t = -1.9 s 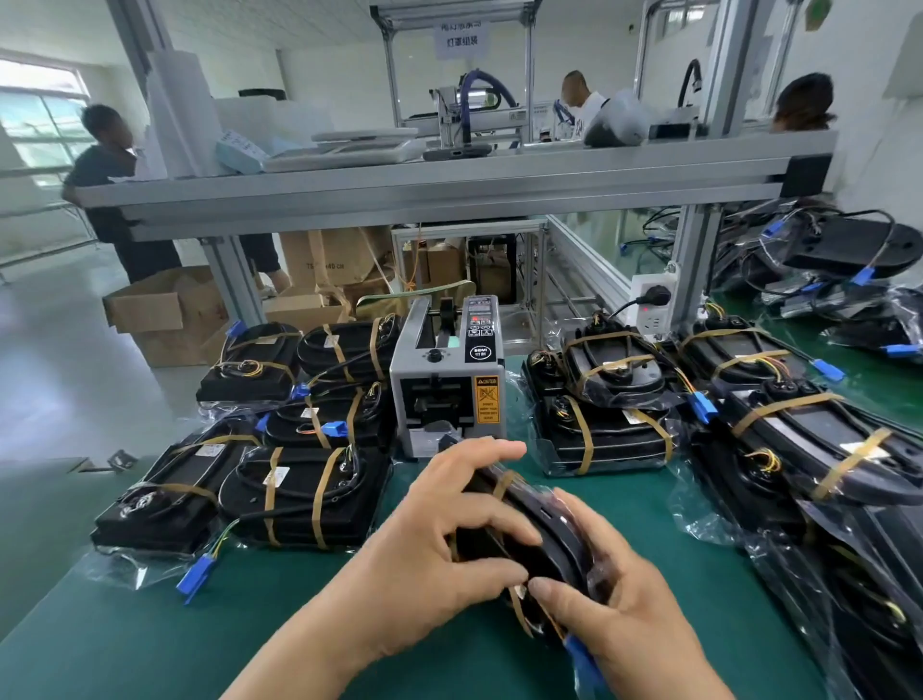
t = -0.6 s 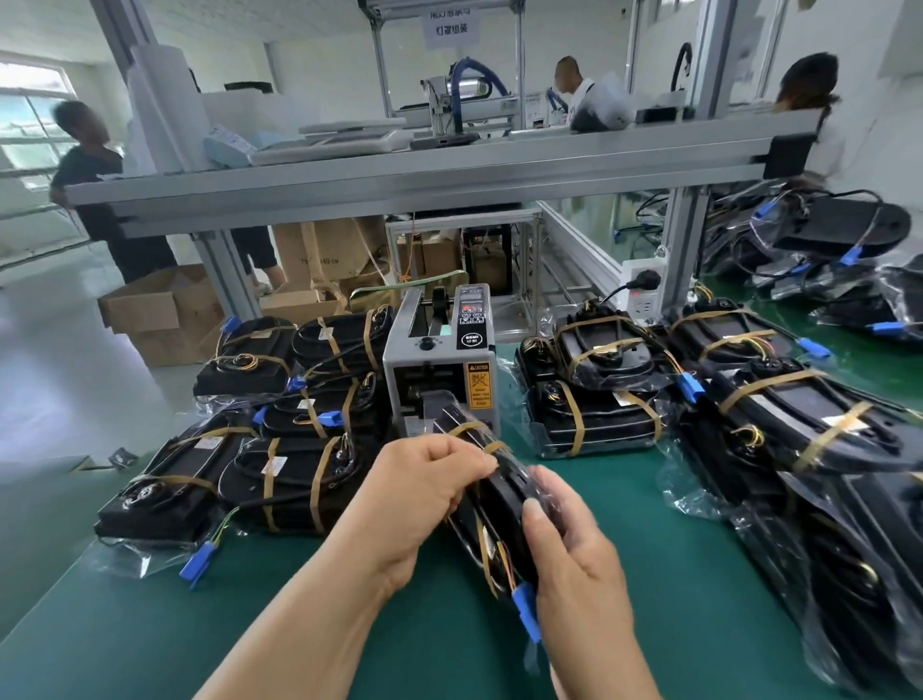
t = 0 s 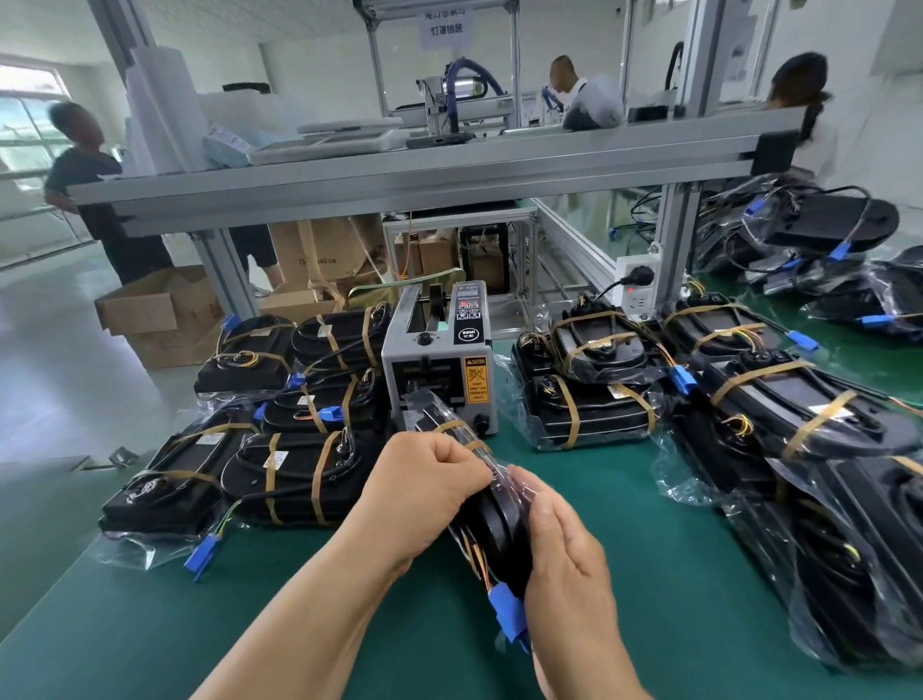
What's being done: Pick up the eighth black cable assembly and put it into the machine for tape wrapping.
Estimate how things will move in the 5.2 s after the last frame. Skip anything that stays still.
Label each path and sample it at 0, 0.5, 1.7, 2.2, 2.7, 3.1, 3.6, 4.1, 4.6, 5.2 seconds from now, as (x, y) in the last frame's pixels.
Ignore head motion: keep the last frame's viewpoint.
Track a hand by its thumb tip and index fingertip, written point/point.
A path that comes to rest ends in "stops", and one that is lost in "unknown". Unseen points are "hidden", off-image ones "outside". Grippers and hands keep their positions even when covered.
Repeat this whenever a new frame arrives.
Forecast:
black banded cable assembly with blue connector: (493, 512) (498, 522) (487, 492) (489, 502) (484, 505) (476, 501) (477, 505) stops
left hand: (489, 472)/(482, 489) (494, 482)/(481, 475) (504, 502)/(466, 469) (425, 382)/(433, 388) (424, 376)/(418, 378) (440, 398)/(437, 409) (457, 395)/(453, 405) (459, 397)/(455, 407) (462, 394)/(454, 404) (472, 388)/(464, 408)
right hand: (533, 493)/(501, 468) (529, 491)/(496, 466) (450, 399)/(454, 427) (478, 390)/(473, 415) (477, 387)/(472, 406) (465, 386)/(474, 423) (485, 399)/(473, 408) (490, 399)/(476, 398) stops

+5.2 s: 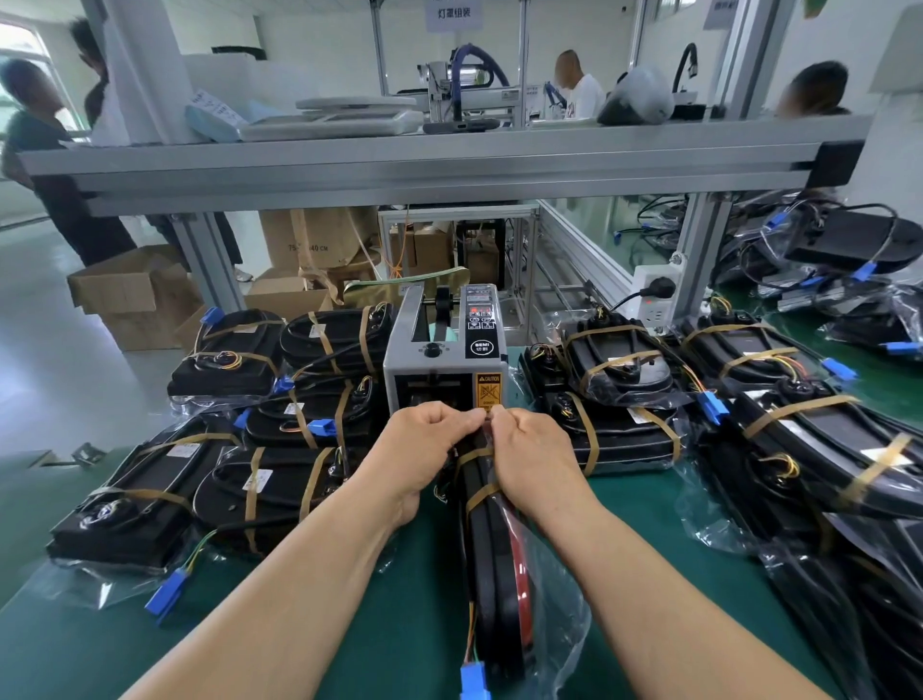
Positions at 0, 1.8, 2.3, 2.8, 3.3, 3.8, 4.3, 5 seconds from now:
black banded cable assembly with blue connector: (495, 548) (565, 531) (561, 570) (554, 582) (545, 573) (545, 576) (553, 583) (573, 559)
left hand: (487, 411)/(478, 434) (432, 396)/(425, 401) (541, 494)/(542, 526) (526, 486)/(535, 503) (517, 493)/(515, 484) (550, 508)/(501, 469) (570, 537)/(513, 493) (551, 492)/(550, 444)
right hand: (502, 419)/(491, 421) (556, 559)/(572, 408) (618, 490)/(532, 462) (631, 516)/(531, 463) (609, 506)/(523, 457) (608, 512)/(525, 460) (613, 511)/(530, 463) (653, 532)/(582, 464)

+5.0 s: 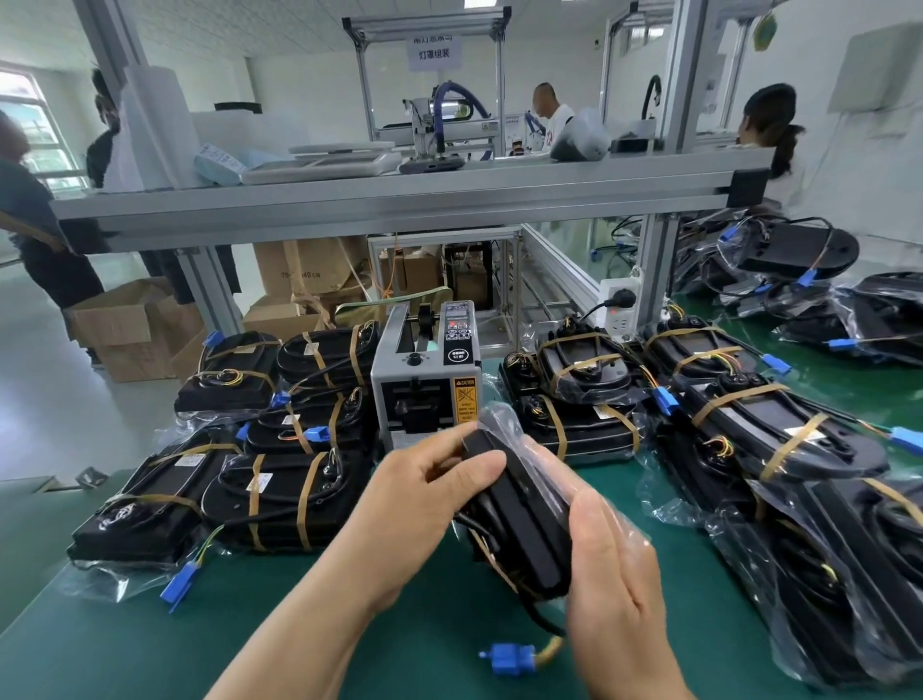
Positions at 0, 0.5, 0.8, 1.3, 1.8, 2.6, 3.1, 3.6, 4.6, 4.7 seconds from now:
black banded cable assembly with blue connector: (522, 512) (484, 530) (479, 525) (499, 524) (468, 520) (484, 519) (476, 542) (482, 550) (487, 556) (487, 557)
left hand: (503, 460)/(507, 427) (490, 554)/(493, 473) (488, 575)/(480, 488) (497, 575)/(502, 512) (407, 461)/(425, 456) (413, 401)/(408, 403) (487, 527)/(479, 537) (477, 529)/(470, 537) (488, 533)/(478, 541) (483, 535)/(473, 542)
right hand: (580, 484)/(525, 435) (497, 582)/(501, 554) (491, 571)/(502, 576) (473, 606)/(531, 573) (471, 551)/(467, 484) (480, 567)/(514, 504) (482, 553)/(482, 513) (509, 541)/(511, 562) stops

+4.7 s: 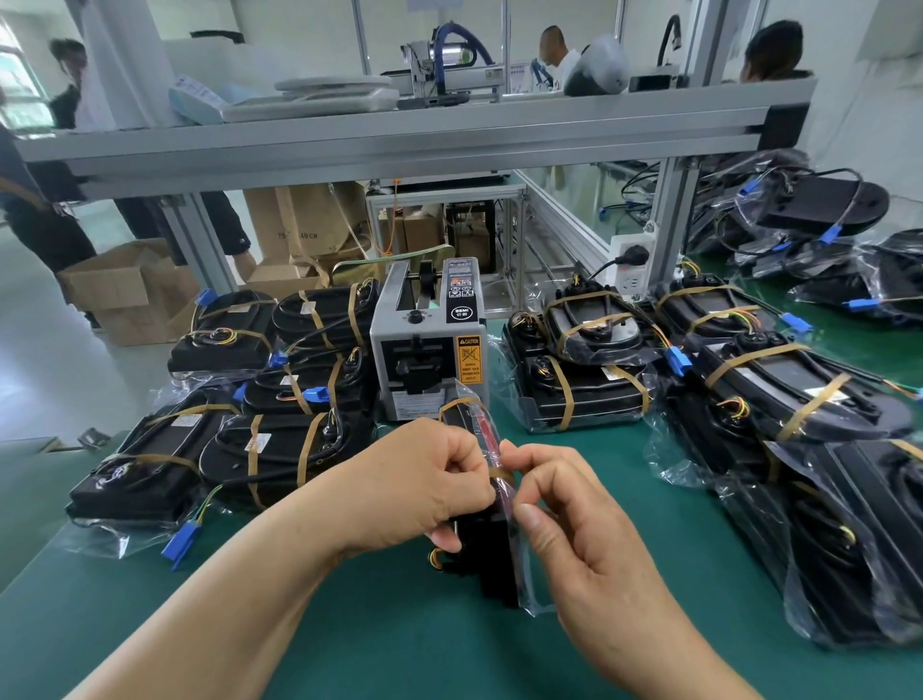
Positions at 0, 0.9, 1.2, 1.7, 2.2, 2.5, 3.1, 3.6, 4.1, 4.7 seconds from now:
black banded cable assembly with blue connector: (493, 517) (485, 501) (494, 499) (491, 493) (484, 493) stops
left hand: (489, 494)/(478, 502) (500, 509)/(479, 470) (510, 507)/(474, 471) (475, 415)/(466, 417) (421, 363)/(422, 368) (415, 356)/(412, 357) (468, 401)/(462, 411) (468, 403)/(458, 410) (469, 402)/(459, 411) (465, 394)/(463, 401)
right hand: (518, 506)/(517, 525) (509, 496)/(512, 506) (446, 403)/(477, 398) (473, 383)/(486, 406) stops

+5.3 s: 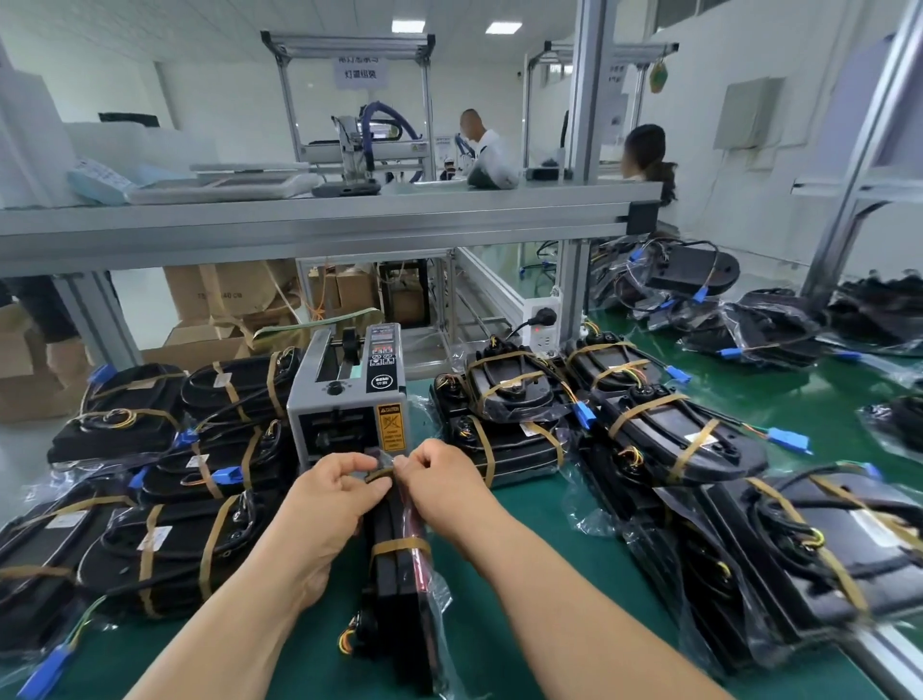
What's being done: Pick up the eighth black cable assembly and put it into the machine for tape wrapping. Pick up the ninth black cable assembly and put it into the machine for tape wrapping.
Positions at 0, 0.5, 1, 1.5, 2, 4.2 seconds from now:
black banded cable assembly with blue connector: (399, 563) (419, 575) (339, 560) (170, 433) (200, 443) (200, 443)
left hand: (387, 481)/(379, 464) (380, 521)/(389, 494) (240, 539)/(268, 559) (118, 426)/(146, 458) (184, 462)/(176, 463) unknown
right hand: (395, 451)/(405, 471) (342, 480)/(418, 473) (313, 472)/(311, 492) (264, 408)/(262, 384) (484, 458)/(476, 436) unknown

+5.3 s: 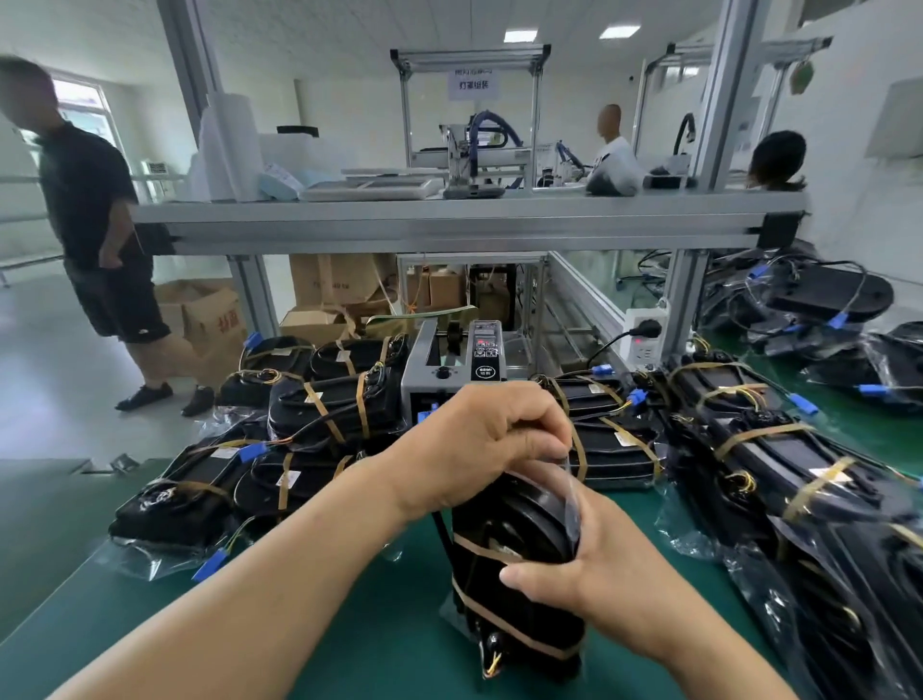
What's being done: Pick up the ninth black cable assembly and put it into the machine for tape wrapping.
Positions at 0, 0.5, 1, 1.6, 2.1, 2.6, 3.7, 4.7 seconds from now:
black oval banded cable assembly with blue connector: (519, 563) (548, 527) (542, 513) (539, 515) (520, 519) stops
left hand: (557, 447)/(559, 450) (431, 364)/(438, 384) (445, 414)/(447, 421) (474, 405)/(462, 413) (519, 433)/(508, 442) (516, 441)/(501, 447) (512, 442)/(499, 447) (527, 439)/(514, 446)
right hand: (510, 577)/(487, 471) (523, 519)/(546, 434) (512, 501)/(544, 429) (511, 508)/(538, 424) (492, 524)/(496, 440) (487, 525)/(499, 438) (483, 528)/(491, 443) (492, 526)/(496, 446)

